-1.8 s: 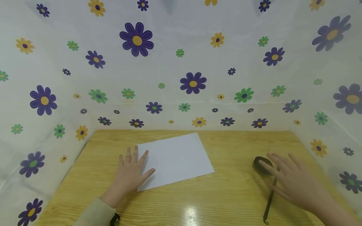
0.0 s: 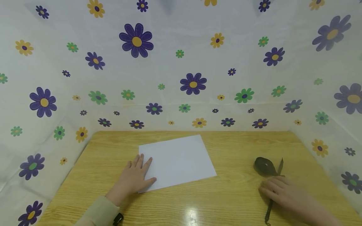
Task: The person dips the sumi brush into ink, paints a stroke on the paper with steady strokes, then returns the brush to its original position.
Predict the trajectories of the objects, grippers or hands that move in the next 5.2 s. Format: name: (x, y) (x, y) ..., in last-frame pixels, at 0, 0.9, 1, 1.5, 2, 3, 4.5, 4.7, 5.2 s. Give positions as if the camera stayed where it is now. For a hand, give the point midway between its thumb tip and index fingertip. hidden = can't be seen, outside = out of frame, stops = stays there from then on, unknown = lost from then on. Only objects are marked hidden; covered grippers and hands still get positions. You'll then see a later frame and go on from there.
white sheet of paper: (175, 163) (189, 167) (191, 168) (196, 170) (199, 171) stops
black sumi brush: (275, 190) (274, 189) (274, 189) (275, 185) (276, 179) (279, 162) (304, 157) stops
left hand: (155, 166) (168, 168) (169, 169) (174, 171) (177, 171) stops
right hand: (263, 190) (267, 193) (269, 193) (272, 188) (274, 181) (282, 161) (300, 155) (298, 157) (298, 158)

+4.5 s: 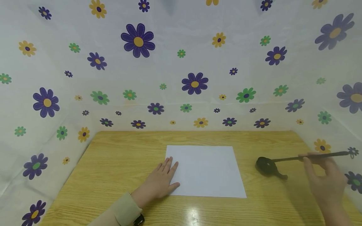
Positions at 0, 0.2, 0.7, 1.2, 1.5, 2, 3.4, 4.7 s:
black sumi brush: (307, 157) (306, 157) (307, 159) (309, 159) (314, 160) (320, 163) (319, 163) (325, 165)
right hand: (302, 155) (300, 156) (300, 157) (305, 155) (312, 156) (319, 158) (316, 158) (324, 160)

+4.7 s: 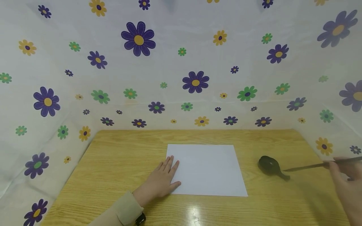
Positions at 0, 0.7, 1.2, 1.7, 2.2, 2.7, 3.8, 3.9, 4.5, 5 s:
black sumi brush: (327, 164) (319, 151) (306, 141) (281, 132) (260, 132) (242, 135) (220, 144) (218, 145) (213, 145) (212, 147)
right hand: (326, 159) (317, 146) (299, 137) (276, 129) (258, 130) (242, 132) (220, 141) (218, 142) (214, 143) (212, 145)

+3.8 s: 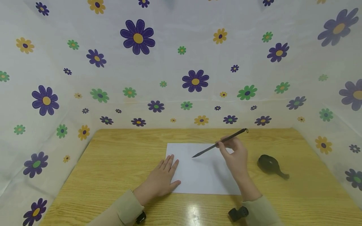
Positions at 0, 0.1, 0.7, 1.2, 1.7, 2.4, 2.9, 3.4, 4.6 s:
black sumi brush: (219, 143) (218, 144) (213, 145) (212, 147) (211, 147) (210, 147) (210, 147) (215, 147) (235, 147)
right hand: (219, 140) (218, 141) (213, 142) (212, 144) (211, 145) (210, 145) (211, 145) (214, 144) (234, 144)

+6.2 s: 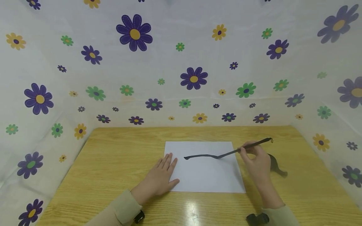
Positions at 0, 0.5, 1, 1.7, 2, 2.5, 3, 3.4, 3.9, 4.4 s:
black sumi brush: (243, 148) (243, 149) (247, 145) (254, 140) (258, 140) (270, 139) (280, 142) (290, 145) (304, 150) (309, 154)
right hand: (241, 147) (242, 147) (246, 143) (252, 138) (256, 137) (266, 137) (275, 140) (284, 142) (296, 146) (302, 150)

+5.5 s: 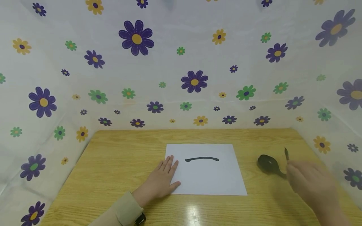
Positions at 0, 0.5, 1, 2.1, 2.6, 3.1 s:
black sumi brush: (290, 170) (284, 174) (277, 177) (276, 180) (276, 181) hidden
right hand: (290, 169) (284, 172) (277, 178) (273, 183) (274, 184) unknown

